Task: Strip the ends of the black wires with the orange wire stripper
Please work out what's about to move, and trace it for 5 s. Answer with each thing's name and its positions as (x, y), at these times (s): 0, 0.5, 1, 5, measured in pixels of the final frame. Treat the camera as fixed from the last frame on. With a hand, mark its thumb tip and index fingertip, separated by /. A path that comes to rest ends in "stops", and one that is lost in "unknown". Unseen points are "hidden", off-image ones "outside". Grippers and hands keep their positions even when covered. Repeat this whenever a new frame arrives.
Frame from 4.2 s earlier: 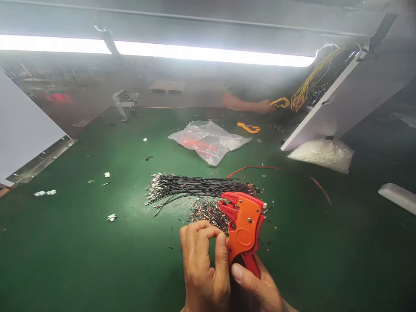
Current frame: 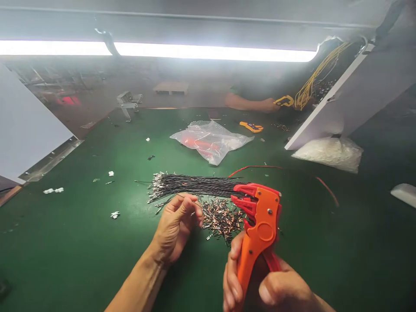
orange and red wire stripper: (263, 230) (260, 224) (276, 229) (259, 241)
single black wire: (192, 201) (191, 225) (201, 256) hidden
left hand: (193, 198)/(195, 201) (208, 217)/(216, 214) (218, 234)/(226, 235) unknown
right hand: (264, 299)/(235, 253) (270, 288)/(237, 245) (256, 253)/(233, 220) (248, 280)/(225, 272)

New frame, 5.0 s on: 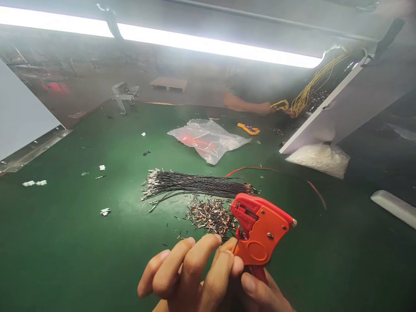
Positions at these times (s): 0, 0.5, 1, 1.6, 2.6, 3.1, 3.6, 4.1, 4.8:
orange and red wire stripper: (258, 243) (252, 241) (251, 235) (278, 226) (262, 215) (259, 217) (249, 221) (277, 219) (275, 235)
single black wire: hidden hidden (233, 244) (176, 231) (180, 228) (168, 257) (184, 258) (172, 255) (197, 261)
right hand: (247, 282)/(223, 273) (250, 275)/(228, 284) (245, 261)/(228, 281) (264, 250)/(240, 231) (258, 236)/(235, 239) (254, 237)/(237, 236) (247, 255)/(227, 248) (251, 248)/(233, 224) (233, 276)/(213, 246)

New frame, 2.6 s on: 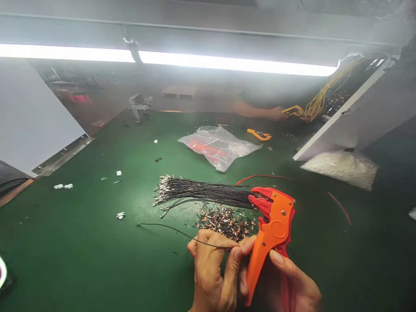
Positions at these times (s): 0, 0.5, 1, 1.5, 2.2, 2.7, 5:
orange and red wire stripper: (276, 230) (273, 232) (263, 236) (294, 235) (291, 253) (288, 257) (268, 237)
single black wire: (192, 237) (180, 266) (195, 269) (184, 265) (209, 273) (199, 260) (277, 294)
left hand: (234, 249)/(241, 253) (226, 254)/(238, 253) (223, 245)/(232, 262) (212, 237)/(222, 221) (234, 251)/(249, 253) (218, 242)/(221, 211) outside/(258, 299)
right hand: (272, 252)/(247, 254) (268, 253)/(250, 251) (261, 272)/(239, 262) (265, 265)/(245, 236) (246, 293)/(224, 258) (247, 283)/(232, 260) (249, 284)/(229, 277)

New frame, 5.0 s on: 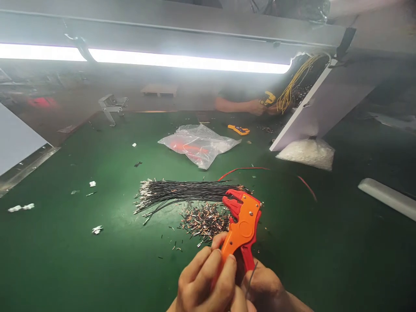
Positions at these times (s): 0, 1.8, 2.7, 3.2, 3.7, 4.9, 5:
orange and red wire stripper: (244, 227) hidden (237, 255) (236, 250) (235, 242) (229, 250) (230, 249)
single black wire: (250, 279) (137, 249) (132, 250) (133, 252) (144, 252) (96, 247) (96, 247)
left hand: (243, 300)/(234, 288) (175, 226)/(187, 260) (177, 229)/(172, 274) (182, 221)/(185, 262) (191, 222)/(196, 243) (192, 216)/(185, 245) (193, 216)/(185, 245)

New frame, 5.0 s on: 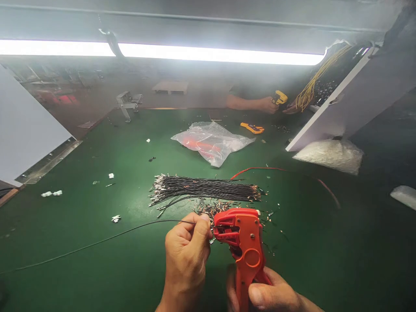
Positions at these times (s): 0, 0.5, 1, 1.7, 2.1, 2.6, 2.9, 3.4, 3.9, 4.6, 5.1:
orange and red wire stripper: (247, 248) (247, 251) (251, 248) (249, 246) (248, 247) (248, 247) (245, 246) (290, 223) (274, 215) (254, 210) (254, 206)
single black wire: (124, 233) (163, 211) (163, 212) (159, 218) (161, 221) (161, 220) (164, 218) (158, 240) (208, 281) (226, 289) (235, 287)
left hand: (213, 211)/(204, 239) (215, 211)/(203, 239) (215, 210)/(205, 239) (207, 208)/(206, 237) (213, 211)/(210, 241) (213, 213)/(207, 247) (211, 212)/(208, 241) (207, 220)/(214, 239) (231, 247)/(239, 254) (239, 253)/(245, 249) (239, 250)/(248, 255)
right hand: (252, 295)/(237, 311) (249, 293)/outside (251, 288)/(251, 303) (265, 290)/(234, 307) (261, 297)/(235, 310) (255, 291)/outside (253, 285)/(239, 306) (275, 261)/(252, 241) (274, 238)/(299, 200) (257, 241)/(245, 241) (253, 233)/(244, 234)

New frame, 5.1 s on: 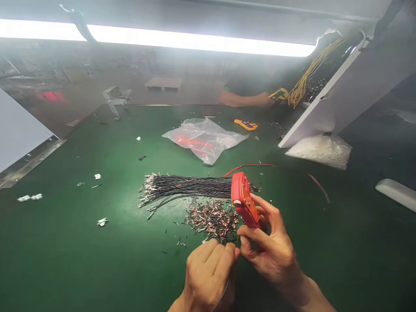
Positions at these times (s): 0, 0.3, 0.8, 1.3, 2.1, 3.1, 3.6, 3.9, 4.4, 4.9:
orange and red wire stripper: (246, 205) (246, 203) (258, 198) (248, 203) (253, 201) (260, 216) (258, 219) (252, 237) (249, 241) (245, 240)
single black wire: (225, 290) (226, 288) (201, 278) (203, 271) (241, 248) (254, 269) (217, 239) (202, 249) (173, 267) (174, 277)
left hand: (229, 252)/(239, 256) (227, 249)/(237, 261) (220, 243)/(230, 249) (222, 250)/(233, 257) (228, 254)/(236, 261) (234, 266)/(239, 273) (205, 244)/(211, 249) unknown
right hand: (244, 232)/(235, 234) (241, 228)/(234, 231) (250, 219)/(243, 216) (247, 240)/(242, 244) (251, 231)/(248, 243) (247, 249)/(240, 217) (254, 286)/(233, 222) (261, 302)/(229, 248) (251, 307)/(221, 253) (245, 307)/(219, 261)

